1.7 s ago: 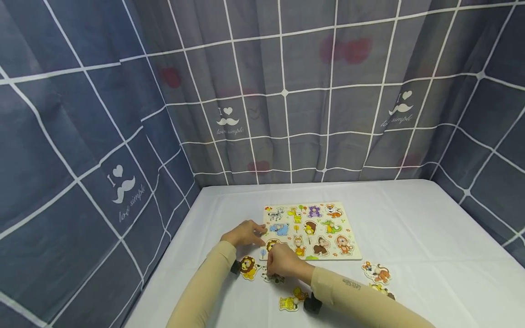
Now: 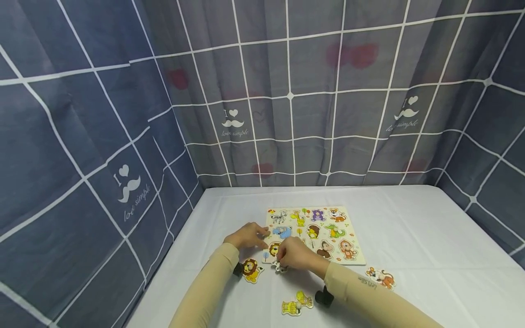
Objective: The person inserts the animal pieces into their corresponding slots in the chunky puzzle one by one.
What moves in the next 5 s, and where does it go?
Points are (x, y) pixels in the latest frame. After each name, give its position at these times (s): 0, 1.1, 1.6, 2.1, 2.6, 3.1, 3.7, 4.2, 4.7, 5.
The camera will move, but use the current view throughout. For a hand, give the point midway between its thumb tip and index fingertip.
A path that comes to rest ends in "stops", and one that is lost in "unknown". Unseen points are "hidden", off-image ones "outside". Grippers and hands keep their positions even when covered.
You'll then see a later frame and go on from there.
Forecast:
zebra puzzle piece: (280, 267) (285, 244) (285, 236) (282, 230) (280, 226) (279, 224) (277, 220) stops
right hand: (279, 266) (282, 241) (285, 235) (281, 230) (281, 225) (280, 223) (277, 219) stops

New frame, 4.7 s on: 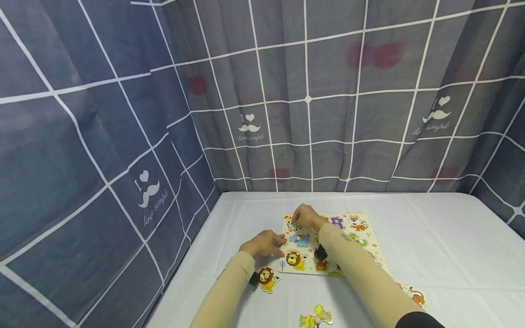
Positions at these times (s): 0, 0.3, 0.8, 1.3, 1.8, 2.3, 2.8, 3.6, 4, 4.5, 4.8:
right hand: (294, 227) (294, 226) (295, 227) (294, 227) (295, 227) (294, 226) (294, 227) (304, 237) (310, 241) (320, 254) (330, 260)

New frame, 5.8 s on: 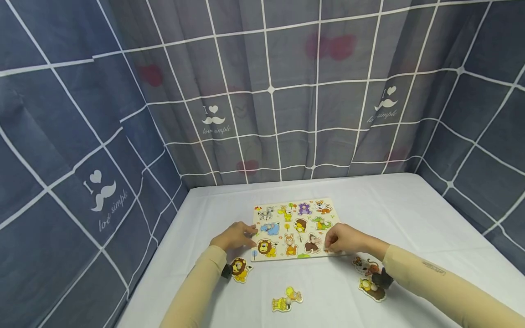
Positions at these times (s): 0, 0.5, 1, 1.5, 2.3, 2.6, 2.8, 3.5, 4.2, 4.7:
orange tiger puzzle piece: (366, 266) (366, 266) (366, 266) (367, 267) (365, 267) (366, 266) (366, 265) (363, 258) (360, 249) (351, 243)
right hand: (328, 253) (346, 262) (360, 269) (367, 271) (368, 276) (368, 275) (369, 274) (365, 263) (361, 251) (353, 246)

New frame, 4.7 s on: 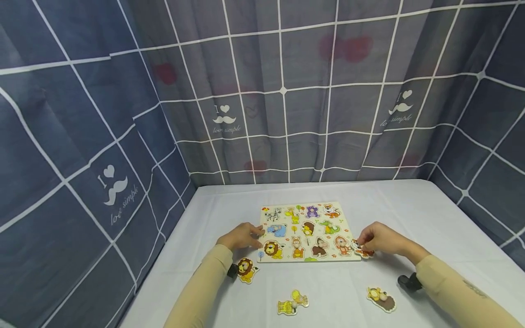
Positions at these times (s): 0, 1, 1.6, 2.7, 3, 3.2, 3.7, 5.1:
orange tiger puzzle piece: (362, 249) (354, 233) (348, 225) (335, 215) (333, 213) (333, 212) stops
right hand: (361, 251) (353, 235) (348, 227) (337, 218) (334, 216) (333, 215) stops

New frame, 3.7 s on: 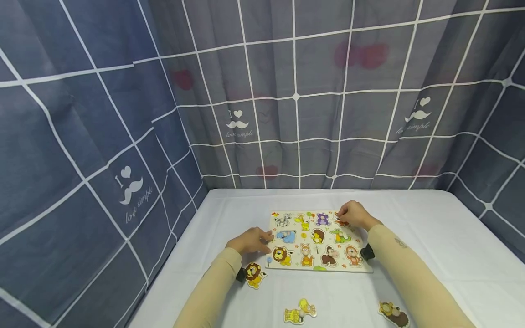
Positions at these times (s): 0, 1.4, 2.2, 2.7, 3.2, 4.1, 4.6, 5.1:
right hand: (340, 221) (342, 221) (344, 223) (347, 225) (349, 227) (378, 277) (393, 312) (393, 316)

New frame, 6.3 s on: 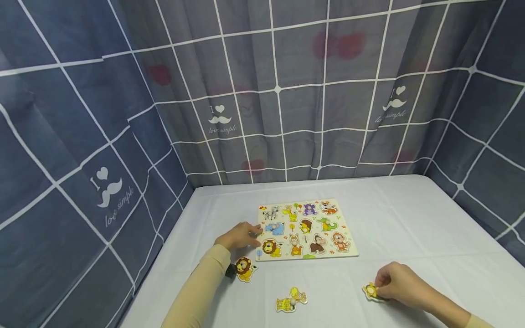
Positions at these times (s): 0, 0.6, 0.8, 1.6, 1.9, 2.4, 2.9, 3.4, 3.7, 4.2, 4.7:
brown and yellow hedgehog puzzle piece: (375, 292) (372, 286) (372, 286) (361, 281) (358, 279) (352, 270) (348, 266) (341, 259) (338, 257) (332, 253) (326, 249)
right hand: (379, 297) (374, 288) (373, 287) (362, 283) (357, 280) (352, 271) (347, 266) (339, 259) (336, 258) (331, 252) (324, 248)

